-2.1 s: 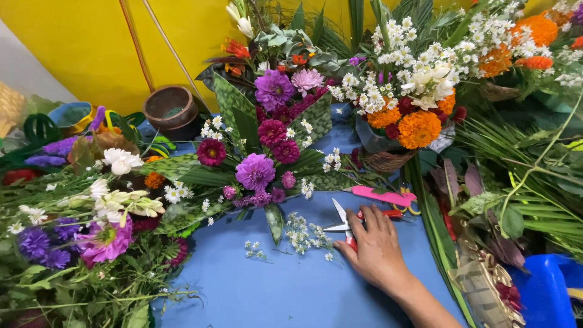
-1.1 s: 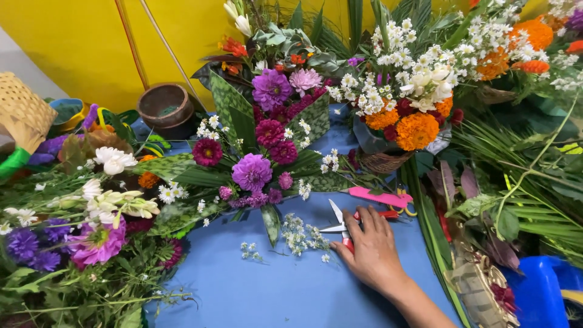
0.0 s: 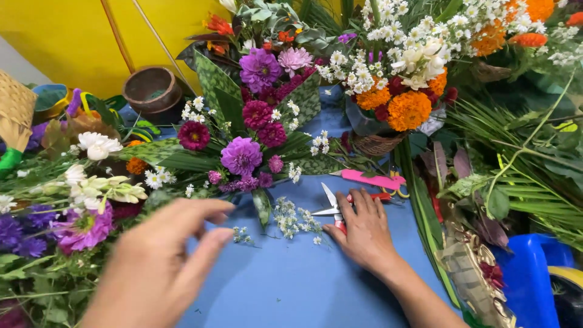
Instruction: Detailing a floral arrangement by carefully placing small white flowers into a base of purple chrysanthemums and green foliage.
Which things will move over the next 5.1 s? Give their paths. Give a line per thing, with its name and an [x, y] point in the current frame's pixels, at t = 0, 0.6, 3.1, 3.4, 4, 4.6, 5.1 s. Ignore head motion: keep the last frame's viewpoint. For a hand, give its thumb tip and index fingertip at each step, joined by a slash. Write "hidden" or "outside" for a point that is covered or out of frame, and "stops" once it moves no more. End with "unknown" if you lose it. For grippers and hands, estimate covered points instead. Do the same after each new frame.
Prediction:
left hand: [216, 229]/[220, 206] [284, 291]/[273, 282] unknown
right hand: [325, 226]/[338, 194] [326, 223]/[338, 196] [490, 291]/[505, 302] [335, 228]/[334, 218] [309, 208]/[321, 209] [314, 210]/[323, 209] [317, 211]/[326, 211]

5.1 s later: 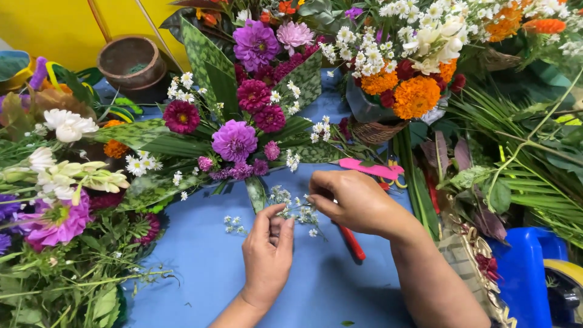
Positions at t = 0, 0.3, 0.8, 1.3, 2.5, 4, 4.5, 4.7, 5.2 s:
slender sprig of small white daisies: [306, 210] [305, 212] [299, 206] [294, 191] [204, 112] [205, 112] [204, 113] [207, 116] [208, 116]
left hand: [290, 221]/[286, 209] [292, 223]/[294, 224] [297, 222]/[299, 228] [284, 216]/[292, 209] [290, 221]/[294, 222] stops
right hand: [314, 199]/[323, 200] [308, 202]/[316, 205] [304, 208]/[299, 202] [294, 193]/[289, 194] [219, 111]/[215, 116] [220, 114]/[214, 114] [216, 116]/[213, 115] stops

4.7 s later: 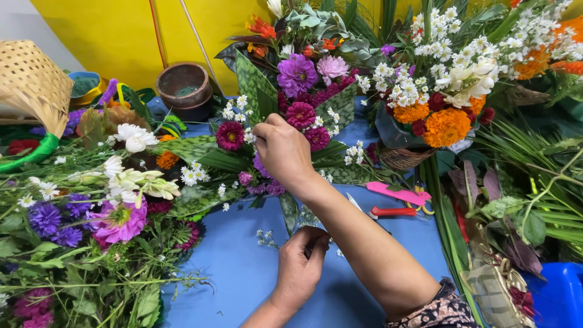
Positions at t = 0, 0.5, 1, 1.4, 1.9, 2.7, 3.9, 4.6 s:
slender sprig of small white daisies: [250, 135] [251, 135] [251, 138] [247, 134] [251, 132] [299, 178] [340, 269] [331, 278]
clustered sprig of small white daisies: hidden hidden hidden hidden hidden [334, 239] [334, 239] [345, 230]
left hand: [324, 239]/[327, 243] [324, 239]/[328, 242] [324, 241]/[328, 242] [324, 241]/[328, 242] [325, 238]/[328, 242] [285, 216]/[294, 202] [305, 225]/[311, 219] [307, 229]/[307, 224]
right hand: [259, 137]/[256, 137] [259, 137]/[257, 135] [262, 135]/[257, 132] [259, 146]/[245, 146] [263, 147]/[255, 139] [317, 193]/[301, 180] [344, 252]/[340, 252] [355, 233]/[351, 221]

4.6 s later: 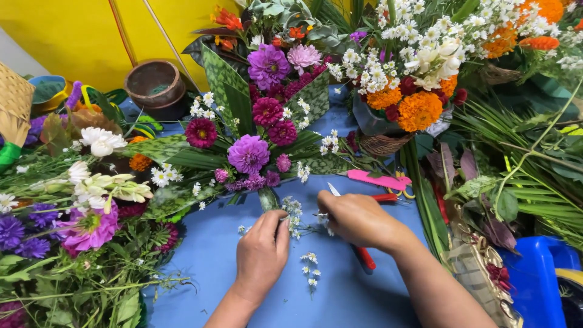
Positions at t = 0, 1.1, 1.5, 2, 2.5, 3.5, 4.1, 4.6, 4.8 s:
clustered sprig of small white daisies: [324, 221] [302, 206] [298, 207] [299, 212] [302, 208] [283, 163] [277, 161] [273, 161] [271, 160]
left hand: [285, 223]/[286, 217] [302, 230]/[304, 236] [289, 223]/[292, 234] [292, 229]/[292, 239] [287, 222]/[288, 234] [271, 197]/[267, 171] stops
right hand: [335, 223]/[330, 211] [309, 211]/[299, 203] [308, 203]/[304, 199] [306, 211]/[300, 202] [311, 203]/[305, 199] [295, 154]/[291, 153] [287, 153]/[286, 155] [281, 153]/[277, 150] [278, 155]/[276, 150]

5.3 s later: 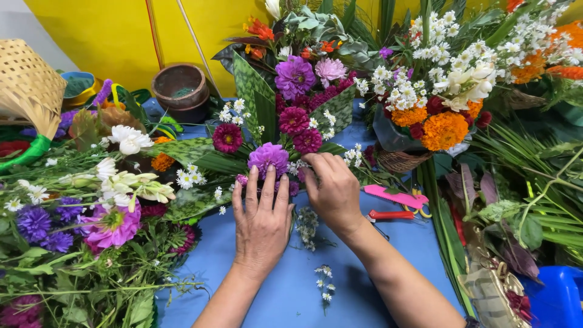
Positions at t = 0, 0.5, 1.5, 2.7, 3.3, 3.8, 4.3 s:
left hand: [291, 203]/[286, 178] [290, 204]/[285, 178] [293, 204]/[286, 179] [291, 205]/[286, 179] [280, 197]/[276, 178] [257, 188]/[257, 171] [248, 181]/[247, 166]
right hand: [305, 167]/[303, 157] [309, 166]/[301, 166] [305, 169]/[298, 149] [314, 167]/[300, 155] [347, 188]/[342, 191] [324, 234]/[316, 230] [303, 268]/[291, 267]

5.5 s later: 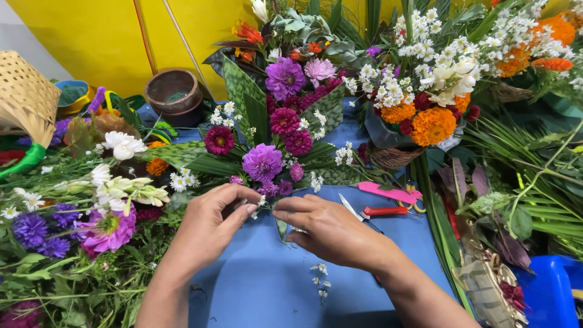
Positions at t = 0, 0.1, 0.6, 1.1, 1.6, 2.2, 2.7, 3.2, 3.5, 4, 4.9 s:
tiny sprig of white flowers: [259, 205] [258, 206] [237, 183] [250, 187] [254, 187] [248, 186] [254, 186] stops
left hand: [253, 206]/[260, 202] [249, 206]/[258, 204] [227, 187]/[234, 182] [242, 191]/[248, 186] [248, 191]/[251, 189] [247, 194]/[245, 176] [252, 190]/[254, 176] [250, 201]/[250, 169] [251, 196]/[249, 187] [252, 195]/[251, 186] [248, 194]/[253, 184]
right hand: [287, 238]/[274, 216] [288, 238]/[272, 214] [302, 217]/[292, 197] [311, 207]/[302, 188] [307, 210]/[300, 192] [309, 209]/[304, 189] [307, 213]/[301, 194] [313, 212]/[307, 191] [315, 212]/[310, 191] stops

